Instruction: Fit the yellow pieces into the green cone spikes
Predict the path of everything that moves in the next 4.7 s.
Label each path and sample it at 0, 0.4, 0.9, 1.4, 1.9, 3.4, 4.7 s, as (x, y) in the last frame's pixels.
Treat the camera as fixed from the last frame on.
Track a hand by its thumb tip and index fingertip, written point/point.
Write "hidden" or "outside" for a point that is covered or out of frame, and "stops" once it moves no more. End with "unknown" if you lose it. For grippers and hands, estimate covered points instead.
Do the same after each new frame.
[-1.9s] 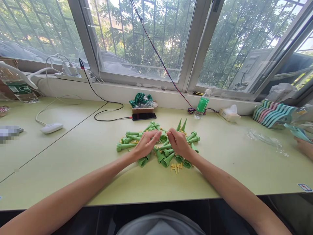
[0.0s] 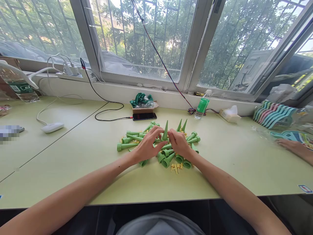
green cone spike: (165, 132) (165, 131) (164, 127) (164, 134) (166, 132) (165, 139) (164, 138)

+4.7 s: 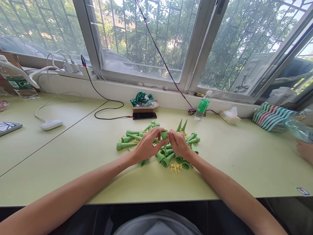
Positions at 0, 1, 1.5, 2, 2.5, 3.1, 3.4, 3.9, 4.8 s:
green cone spike: (164, 138) (165, 136) (165, 136) (166, 136) (168, 136) (166, 131) (163, 134) (164, 137) (163, 132)
left hand: (167, 140)/(165, 133) (166, 141)/(167, 134) (167, 141)/(168, 134) (166, 141)/(168, 136) (164, 141)/(170, 137) (164, 136)/(163, 127) (161, 127)/(162, 130) (165, 130)/(164, 132) (164, 140)/(167, 132)

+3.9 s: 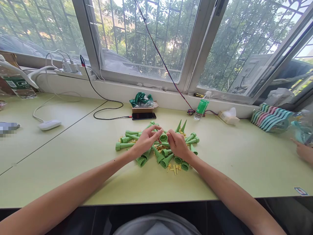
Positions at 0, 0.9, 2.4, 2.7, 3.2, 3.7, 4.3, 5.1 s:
green cone spike: (163, 138) (162, 132) (165, 131) (162, 134) (164, 138) (163, 138) (163, 134) (162, 133)
left hand: (164, 130)/(164, 133) (163, 140)/(166, 132) (161, 134)/(162, 122) (160, 127)/(159, 141) (165, 132)/(161, 142) (166, 135)/(161, 139) (167, 138)/(163, 135) (164, 135)/(162, 134)

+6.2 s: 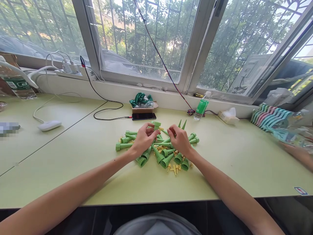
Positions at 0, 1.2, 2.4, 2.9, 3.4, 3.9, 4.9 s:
right hand: (168, 130)/(168, 133) (165, 138)/(166, 140) (156, 150)/(154, 151) (156, 149)/(155, 150) (157, 146)/(158, 149) (157, 147)/(156, 149) (159, 144)/(158, 149)

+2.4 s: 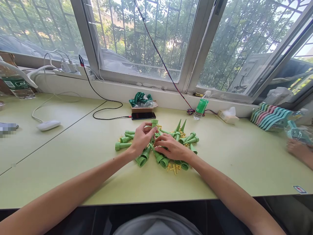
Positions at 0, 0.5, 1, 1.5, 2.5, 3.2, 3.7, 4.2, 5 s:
left hand: (160, 126)/(154, 126) (158, 125)/(159, 128) (158, 125)/(159, 129) (159, 126)/(159, 130) (159, 126)/(158, 130) (159, 125)/(158, 130) (159, 126)/(158, 128) (158, 125)/(155, 126) (154, 132)/(157, 125)
right hand: (156, 149)/(154, 150) (156, 148)/(155, 150) (156, 146)/(158, 149) (156, 147)/(156, 149) (158, 144)/(158, 148) (157, 145)/(157, 148) (160, 141)/(158, 142) (162, 138)/(159, 138) (171, 130)/(167, 130)

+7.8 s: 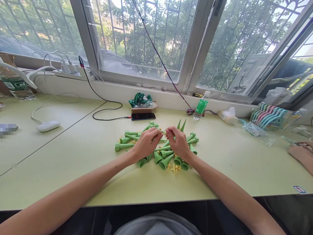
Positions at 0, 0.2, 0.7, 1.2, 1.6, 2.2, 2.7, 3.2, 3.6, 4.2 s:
left hand: (162, 135)/(163, 138) (162, 133)/(161, 138) (160, 131)/(159, 136) (160, 131)/(158, 136) (159, 135)/(158, 136) (160, 140)/(157, 141) (158, 138)/(157, 139) (161, 132)/(159, 133) (161, 130)/(159, 131) (161, 129)/(158, 130)

